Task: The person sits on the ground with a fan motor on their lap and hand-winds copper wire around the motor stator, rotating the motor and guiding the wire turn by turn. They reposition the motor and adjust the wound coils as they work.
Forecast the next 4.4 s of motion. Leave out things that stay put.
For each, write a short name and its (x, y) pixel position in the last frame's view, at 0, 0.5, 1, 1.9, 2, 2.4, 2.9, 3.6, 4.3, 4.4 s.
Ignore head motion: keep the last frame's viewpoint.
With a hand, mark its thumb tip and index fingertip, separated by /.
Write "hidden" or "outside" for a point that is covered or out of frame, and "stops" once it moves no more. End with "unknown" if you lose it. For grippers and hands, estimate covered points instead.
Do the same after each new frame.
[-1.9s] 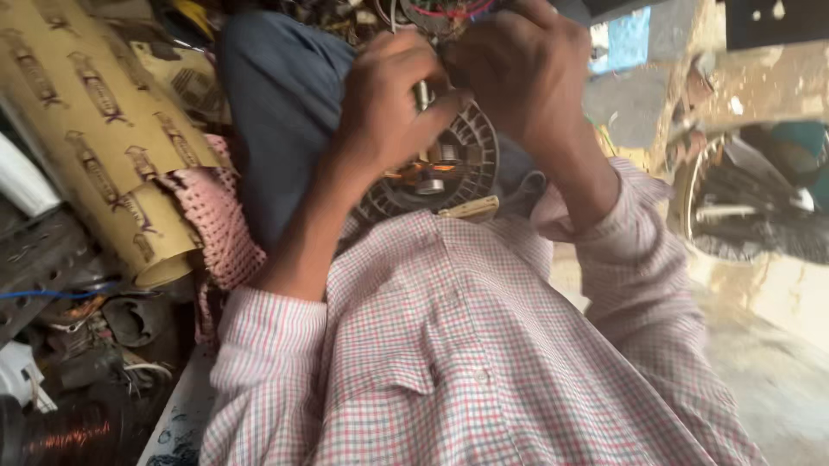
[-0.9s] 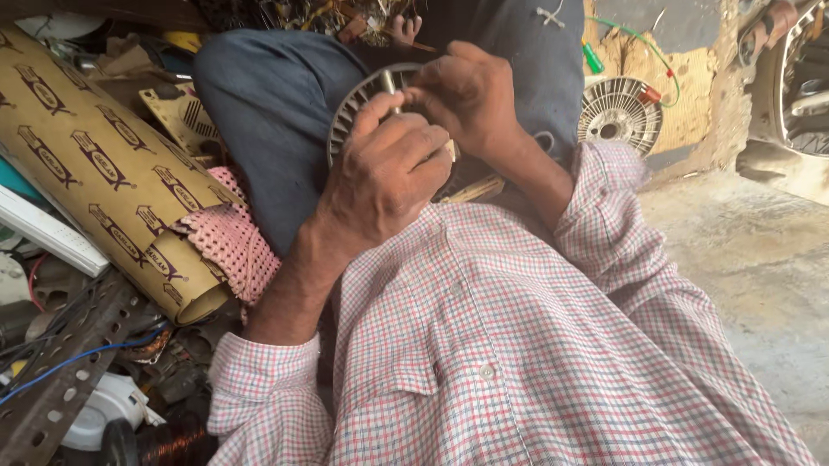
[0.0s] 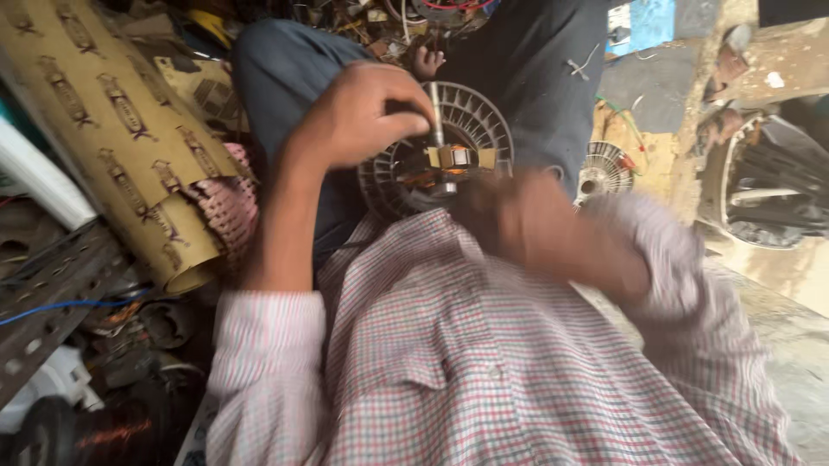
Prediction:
thin copper wire strand: (459, 184) (463, 71) (490, 212) (520, 176) (491, 118) (458, 187) (456, 74) (444, 137) (473, 101) (448, 120)
left hand: (443, 128)/(450, 116) (437, 121)/(436, 113) (467, 160)/(468, 144) (464, 169)/(464, 168) (457, 184)/(460, 167) (445, 118)/(443, 108) (467, 106)/(449, 88) (455, 132)/(451, 124) (460, 118)/(453, 106) (441, 127)/(443, 113)
right hand: (460, 214)/(459, 207) (473, 74)/(481, 65) (515, 231)/(498, 220) (525, 156)/(567, 161) (492, 121)/(495, 111) (465, 197)/(467, 192) (471, 109)/(481, 100) (468, 156)/(467, 149) (484, 100)/(489, 92) (454, 146)/(457, 133)

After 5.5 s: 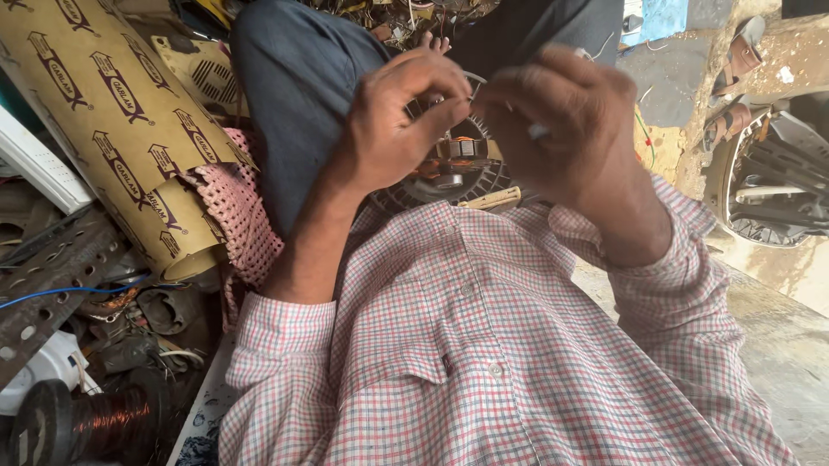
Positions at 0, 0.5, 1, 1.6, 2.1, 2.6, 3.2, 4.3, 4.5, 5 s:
thin copper wire strand: (474, 96) (465, 123) (461, 102) (490, 86) (510, 127) (485, 104) (453, 161) (467, 51) (470, 198) (474, 51)
left hand: (471, 110)/(459, 105) (440, 143)/(437, 141) (440, 99)/(438, 93) (450, 119)/(446, 119) (475, 178)/(460, 176) (421, 145)/(416, 120) (451, 171)/(445, 161) (477, 108)/(455, 102) (437, 116)/(440, 107) (475, 91)/(454, 79)
right hand: (491, 100)/(494, 100) (482, 117)/(487, 110) (475, 113)/(476, 102) (469, 178)/(465, 164) (500, 131)/(510, 121) (470, 119)/(485, 79) (454, 180)/(460, 162) (479, 73)/(488, 57) (474, 223)/(473, 214) (491, 62)/(491, 59)

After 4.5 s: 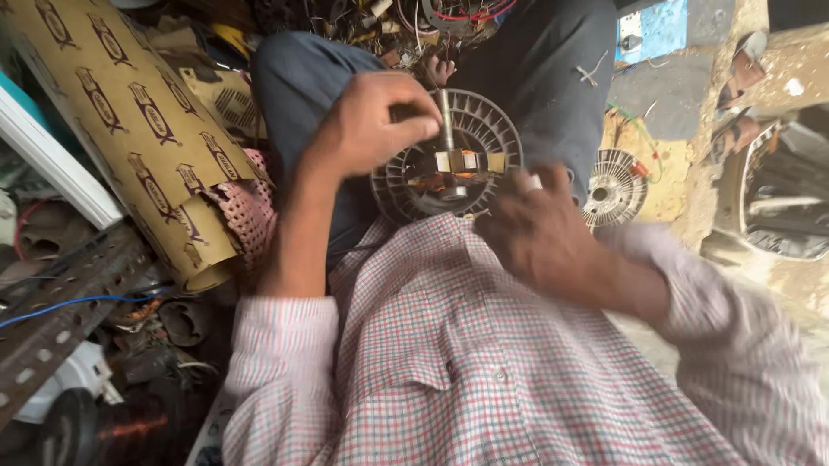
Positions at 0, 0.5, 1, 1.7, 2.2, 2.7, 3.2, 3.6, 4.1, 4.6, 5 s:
thin copper wire strand: (477, 207) (477, 68) (522, 95) (473, 214) (466, 104) (473, 74) (503, 72) (471, 210) (458, 134) (473, 82) (509, 131)
left hand: (443, 129)/(446, 120) (479, 104)/(458, 94) (470, 192)/(467, 191) (473, 119)/(472, 110) (476, 122)/(466, 106) (454, 114)/(450, 108) (462, 187)/(465, 182) (472, 114)/(474, 104) (462, 129)/(458, 120) (462, 104)/(456, 96) (468, 188)/(468, 181)
right hand: (482, 231)/(480, 222) (493, 77)/(494, 74) (543, 187)/(554, 195) (477, 217)/(479, 216) (486, 132)/(486, 126) (487, 85)/(494, 78) (492, 116)/(493, 110) (488, 215)/(483, 206) (475, 144)/(478, 140) (477, 93)/(492, 88) (513, 147)/(513, 141)

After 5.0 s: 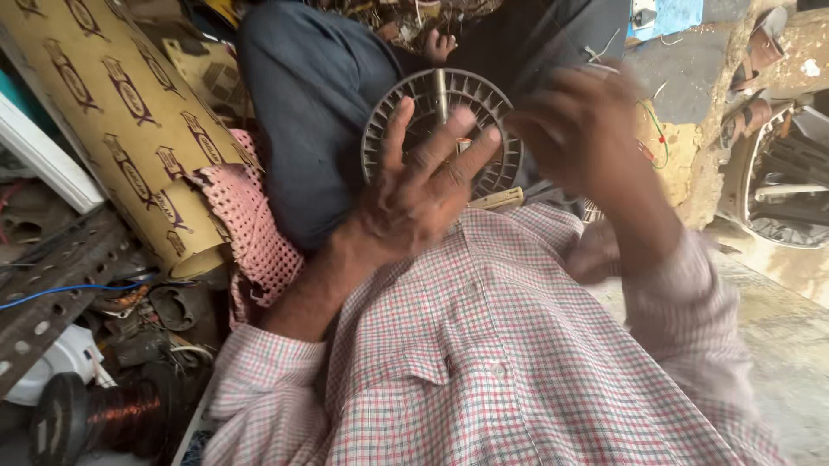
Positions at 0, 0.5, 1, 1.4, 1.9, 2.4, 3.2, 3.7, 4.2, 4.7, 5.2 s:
thin copper wire strand: (508, 116) (485, 199) (456, 179) (468, 57) (505, 52) (551, 42) (501, 58) (552, 43) (470, 35) (494, 47) (528, 128)
left hand: (462, 178)/(462, 170) (477, 129)/(477, 124) (461, 131)/(463, 119) (440, 93)/(439, 91) (457, 181)/(463, 173) (469, 169)/(470, 158) (454, 175)/(455, 166) (471, 136)/(480, 108) (491, 84)/(466, 81) (452, 163)/(448, 164) (473, 160)/(472, 143)
right hand: (512, 134)/(512, 127) (493, 206)/(472, 193) (479, 185)/(482, 177) (487, 63)/(491, 56) (490, 91)/(496, 86) (515, 151)/(504, 143) (504, 144)/(507, 135) (542, 128)/(548, 113) (490, 33)/(495, 27) (487, 85)/(500, 72) (507, 156)/(508, 149)

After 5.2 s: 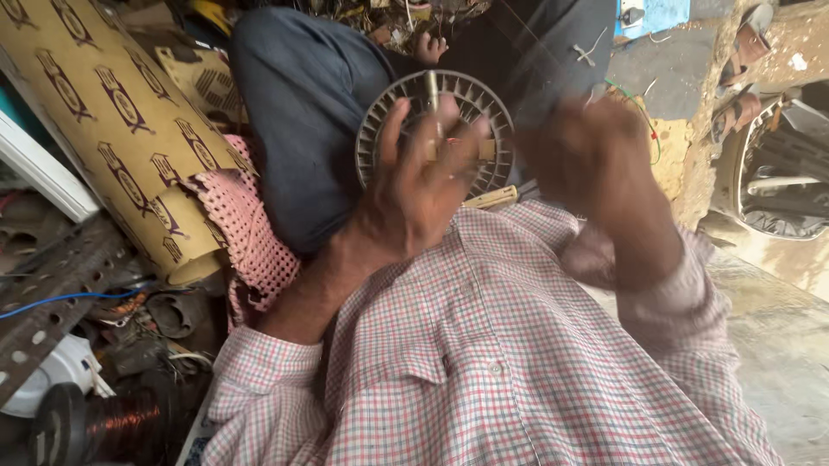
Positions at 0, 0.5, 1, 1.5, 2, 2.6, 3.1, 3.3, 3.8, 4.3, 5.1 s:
thin copper wire strand: (518, 129) (459, 188) (446, 100) (463, 55) (484, 66) (503, 63) (479, 203) (476, 57) (488, 194) (455, 44) (460, 172)
left hand: (464, 163)/(462, 146) (439, 104)/(436, 103) (450, 107)/(448, 90) (440, 100)/(434, 100) (448, 178)/(445, 172) (452, 177)/(459, 148) (462, 128)/(457, 117) (450, 173)/(451, 170) (465, 165)/(462, 154) (464, 79)/(448, 73) (462, 126)/(462, 111)
right hand: (499, 158)/(499, 151) (472, 213)/(469, 199) (458, 138)/(473, 120) (473, 65)/(486, 56) (479, 119)/(487, 104) (489, 123)/(493, 112) (498, 200)/(479, 191) (483, 104)/(485, 88) (498, 202)/(497, 200) (474, 56)/(478, 51) (460, 182)/(472, 180)

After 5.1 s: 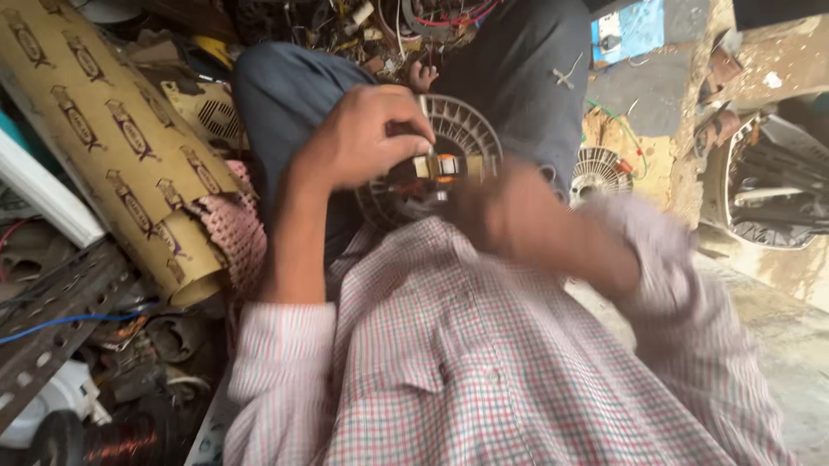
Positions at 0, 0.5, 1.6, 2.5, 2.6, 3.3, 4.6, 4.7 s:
thin copper wire strand: (451, 192) (447, 75) (442, 68) (467, 225) (494, 134) (464, 84) (451, 199) (472, 216)
left hand: (451, 148)/(451, 135) (455, 112)/(435, 103) (464, 113)/(438, 108) (442, 149)/(445, 143) (442, 195)/(437, 189) (440, 199)/(439, 191) (429, 141)/(432, 131) (419, 144)/(421, 135)
right hand: (451, 201)/(463, 198) (463, 111)/(474, 102) (466, 96)/(463, 82) (468, 226)/(455, 208) (491, 152)/(493, 143) (468, 124)/(468, 116) (454, 214)/(455, 205) (492, 228)/(477, 218)

